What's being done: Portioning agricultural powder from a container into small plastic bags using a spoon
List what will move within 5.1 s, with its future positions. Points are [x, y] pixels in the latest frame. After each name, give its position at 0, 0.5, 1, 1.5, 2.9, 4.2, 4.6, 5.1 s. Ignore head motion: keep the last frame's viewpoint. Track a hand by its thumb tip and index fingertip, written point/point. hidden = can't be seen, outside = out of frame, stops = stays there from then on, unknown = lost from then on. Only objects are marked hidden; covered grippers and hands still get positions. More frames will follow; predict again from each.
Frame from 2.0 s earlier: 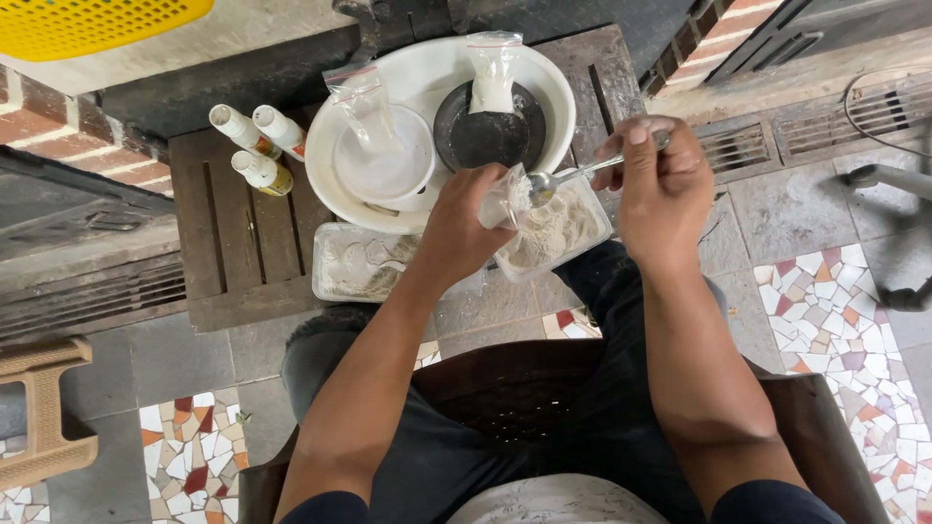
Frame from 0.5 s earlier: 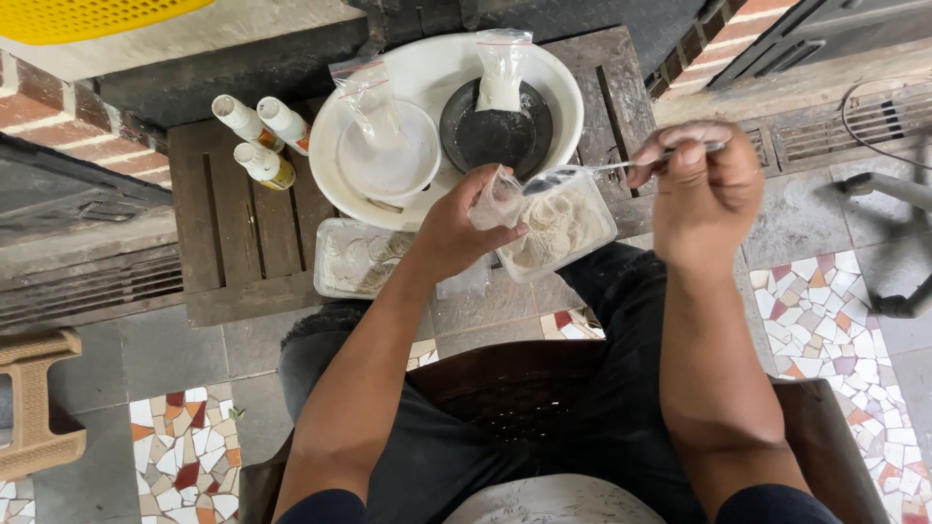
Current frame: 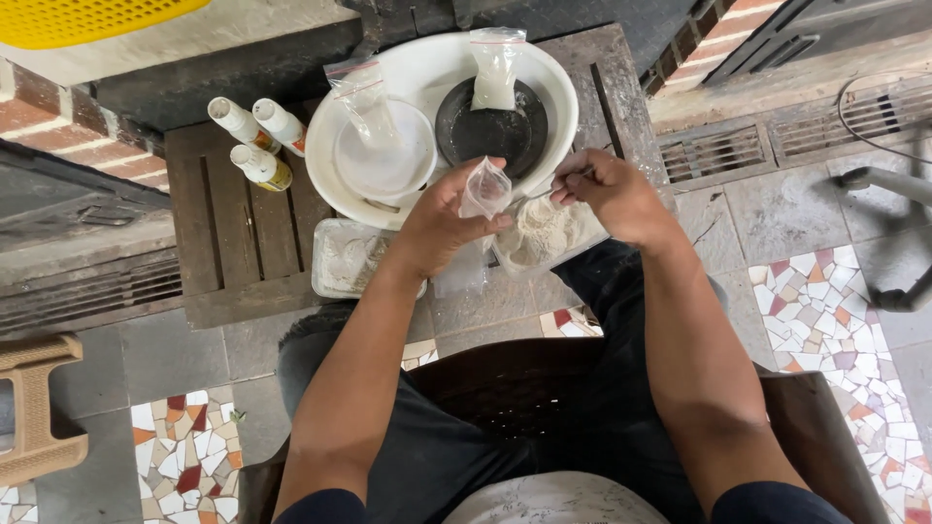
metal spoon: [552, 189] [557, 186] [580, 176] [583, 179] [611, 169] [550, 182] stops
left hand: [514, 219]/[498, 155] [502, 237]/[492, 175] [503, 236]/[491, 172] [506, 226]/[490, 165] [524, 241]/[500, 174] [522, 222]/[503, 165] stops
right hand: [574, 180]/[558, 175] [580, 171]/[568, 170] [595, 155]/[587, 157] [600, 156]/[590, 162] [654, 130]/[634, 134] [574, 169]/[562, 167] [589, 168]/[575, 163] [584, 170]/[570, 165]

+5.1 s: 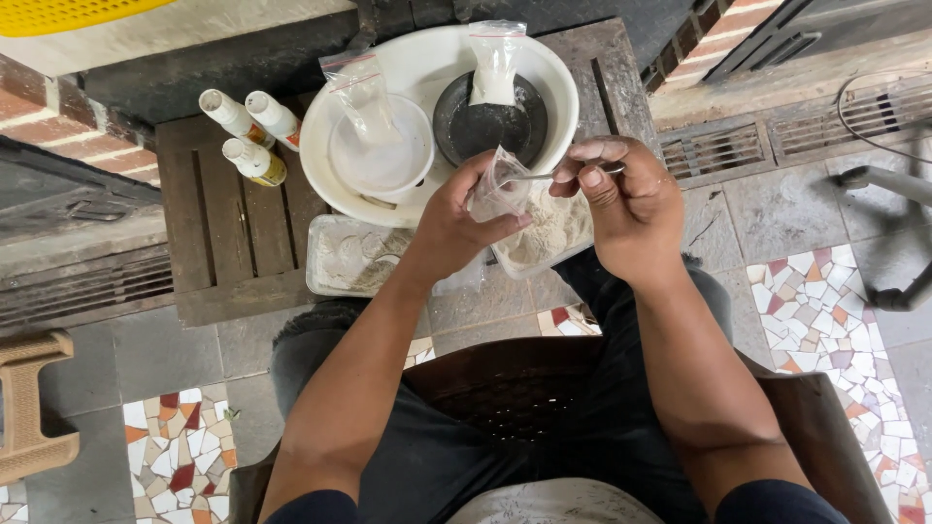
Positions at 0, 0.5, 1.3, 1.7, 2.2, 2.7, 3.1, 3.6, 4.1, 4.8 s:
small clear zip bag: [498, 186] [470, 166] [476, 171] [479, 171] [481, 172] [487, 178] [485, 176] [483, 176] [485, 177] [501, 191]
metal spoon: [553, 176] [635, 150] [561, 185] [564, 184] [579, 176] [573, 180] [587, 172] [580, 175] [588, 173] [642, 150]
left hand: [529, 222]/[509, 159] [501, 193]/[478, 141] [506, 200]/[474, 142] [508, 196]/[478, 139] [509, 197]/[488, 144] [516, 207]/[495, 144] [508, 209]/[483, 142] [509, 205]/[475, 136] [512, 205]/[480, 139] [526, 215]/[503, 158]
right hand: [586, 167]/[572, 162] [706, 114]/[685, 111] [571, 158]/[561, 168] [571, 160]/[564, 167] [590, 147]/[581, 159] [584, 153]/[579, 167] [597, 150]/[591, 161] [601, 149]/[589, 159] [614, 142]/[601, 152] [708, 103]/[696, 109]

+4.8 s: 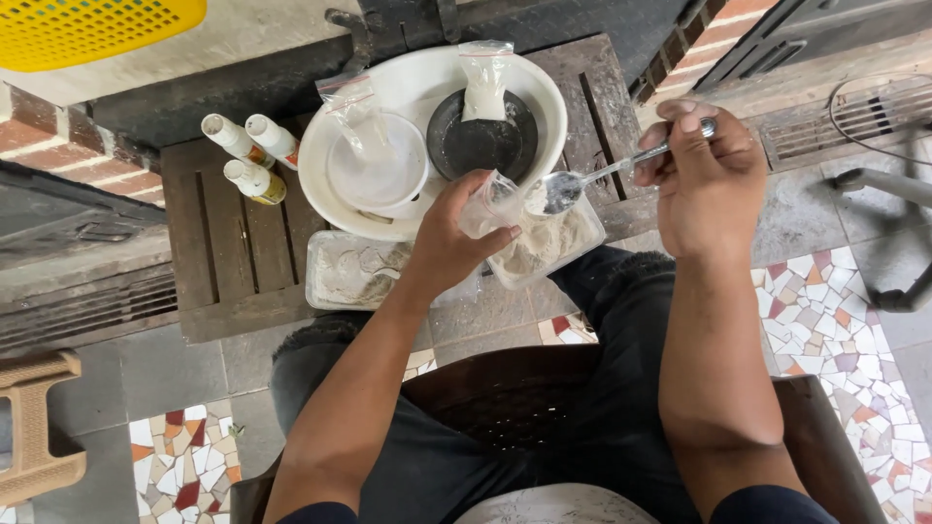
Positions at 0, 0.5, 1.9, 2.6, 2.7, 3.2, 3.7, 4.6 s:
small clear zip bag: [491, 205] [496, 215] [476, 197] [480, 199] [479, 198] [482, 200] [489, 204] [475, 193]
metal spoon: [623, 163] [570, 182] [557, 205] [567, 191] [566, 191] [572, 189] [624, 166] [610, 166]
left hand: [515, 229]/[492, 174] [525, 240]/[501, 182] [509, 218]/[472, 166] [507, 223]/[473, 168] [508, 224]/[473, 169] [508, 225]/[474, 169] [514, 225]/[485, 171] [503, 217]/[473, 168]
right hand: [683, 117]/[672, 123] [599, 155]/[586, 153] [566, 175]/[564, 192] [582, 164]/[576, 175] [579, 163]/[574, 178] [587, 157]/[579, 172] [674, 116]/[655, 124] [674, 127]/[647, 127]

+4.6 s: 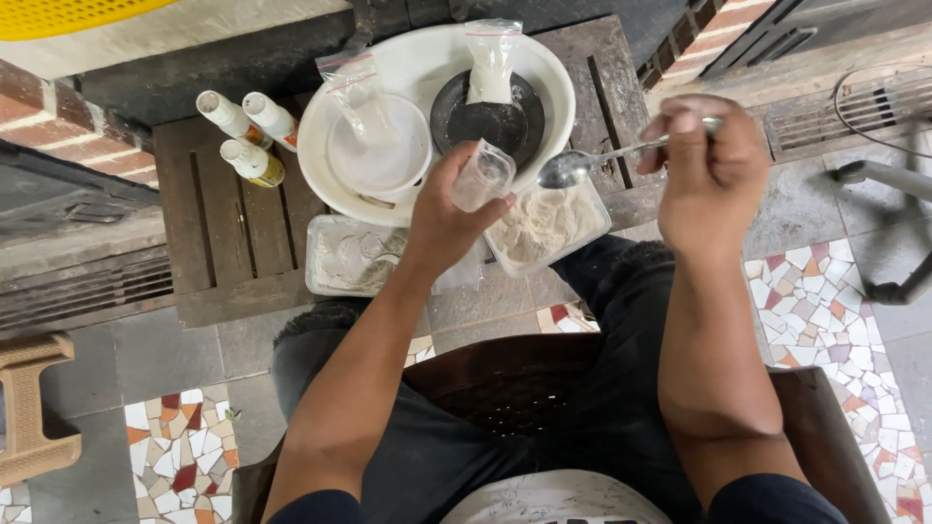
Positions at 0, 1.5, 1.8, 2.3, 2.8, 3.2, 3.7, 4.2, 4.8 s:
small clear zip bag: [484, 176] [487, 186] [493, 191] [497, 195] [502, 197] [510, 208] [483, 181] stops
metal spoon: [626, 150] [592, 171] [588, 176] [583, 177] [644, 152] [600, 166] [615, 159] [554, 200] [563, 186]
left hand: [512, 201]/[481, 151] [510, 222]/[479, 157] [515, 230]/[488, 161] [516, 232]/[496, 166] [527, 236]/[502, 169] [534, 239]/[515, 176] [518, 209]/[486, 157] [512, 210]/[477, 149] [510, 215]/[476, 148]
right hand: [695, 110]/[667, 110] [606, 144]/[600, 157] [600, 150]/[596, 159] [602, 151]/[589, 158] [700, 111]/[679, 101] [644, 131]/[628, 124] [658, 124]/[640, 121] [564, 170]/[555, 184] [575, 159]/[569, 172]

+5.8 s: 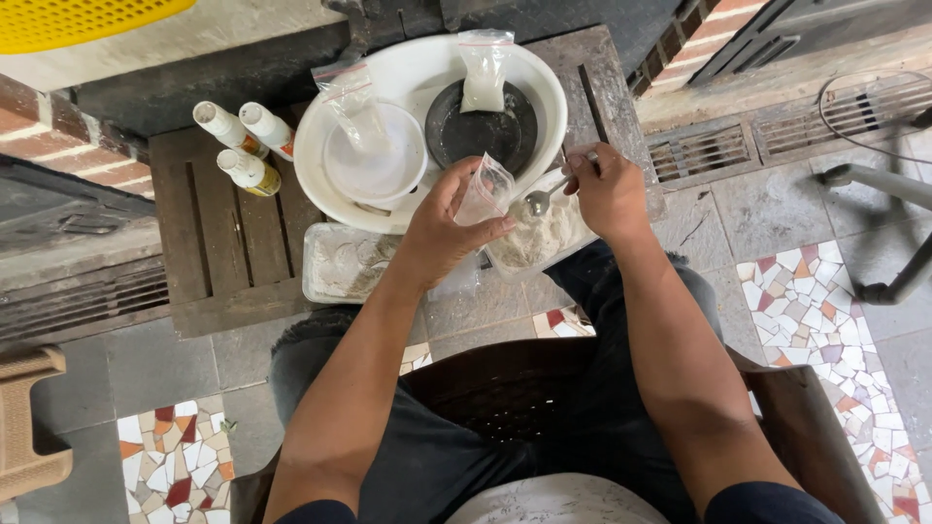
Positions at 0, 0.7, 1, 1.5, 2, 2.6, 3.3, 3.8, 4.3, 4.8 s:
small clear zip bag: [484, 191] [500, 205] [510, 213] [506, 214] [506, 213] [507, 213] [505, 212] [503, 214] [505, 215] [497, 200]
metal spoon: [559, 185] [632, 160] [616, 167] [559, 194] [559, 193] [559, 196] [558, 197] [578, 186] [585, 188] [626, 160]
left hand: [507, 223]/[474, 157] [531, 241]/[501, 175] [535, 247]/[511, 183] [535, 241]/[510, 182] [535, 238]/[509, 182] [535, 239]/[509, 182] [534, 239]/[511, 182] [534, 235]/[509, 180] [534, 238]/[509, 182] [523, 224]/[491, 173]
right hand: [580, 158]/[569, 164] [689, 117]/[670, 113] [672, 121]/[651, 119] [578, 180]/[562, 177] [588, 179]/[568, 178] [585, 182]/[566, 180] [581, 183]/[564, 181] [618, 171]/[605, 170] [626, 171]/[615, 169] [677, 126]/[655, 128]

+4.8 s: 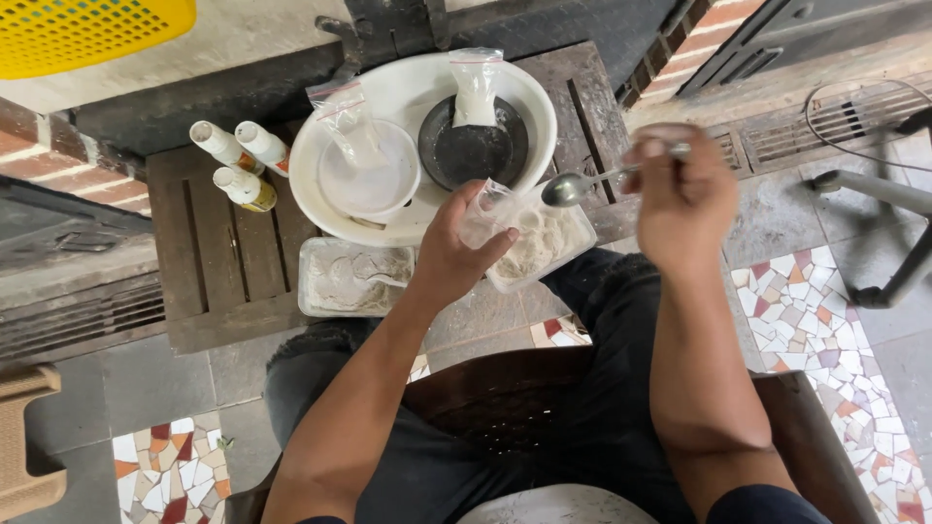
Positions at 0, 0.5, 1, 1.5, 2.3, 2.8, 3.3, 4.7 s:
small clear zip bag: [489, 214] [486, 214] [488, 218] [488, 218] [499, 226] [502, 230] [487, 213] [485, 218]
metal spoon: [613, 173] [539, 200] [566, 188] [557, 192] [635, 169] [546, 212] [573, 202] [562, 195]
left hand: [515, 236]/[482, 187] [514, 236]/[484, 187] [514, 239]/[485, 189] [514, 240]/[486, 190] [525, 250]/[498, 199] [527, 251]/[504, 199] [513, 236]/[483, 188] [511, 242]/[484, 193]
right hand: [660, 140]/[639, 142] [557, 175]/[547, 186] [579, 164]/[571, 171] [576, 170]/[564, 180] [688, 131]/[671, 128] [549, 207]/[534, 205] [589, 169]/[580, 174] [578, 170]/[566, 176]

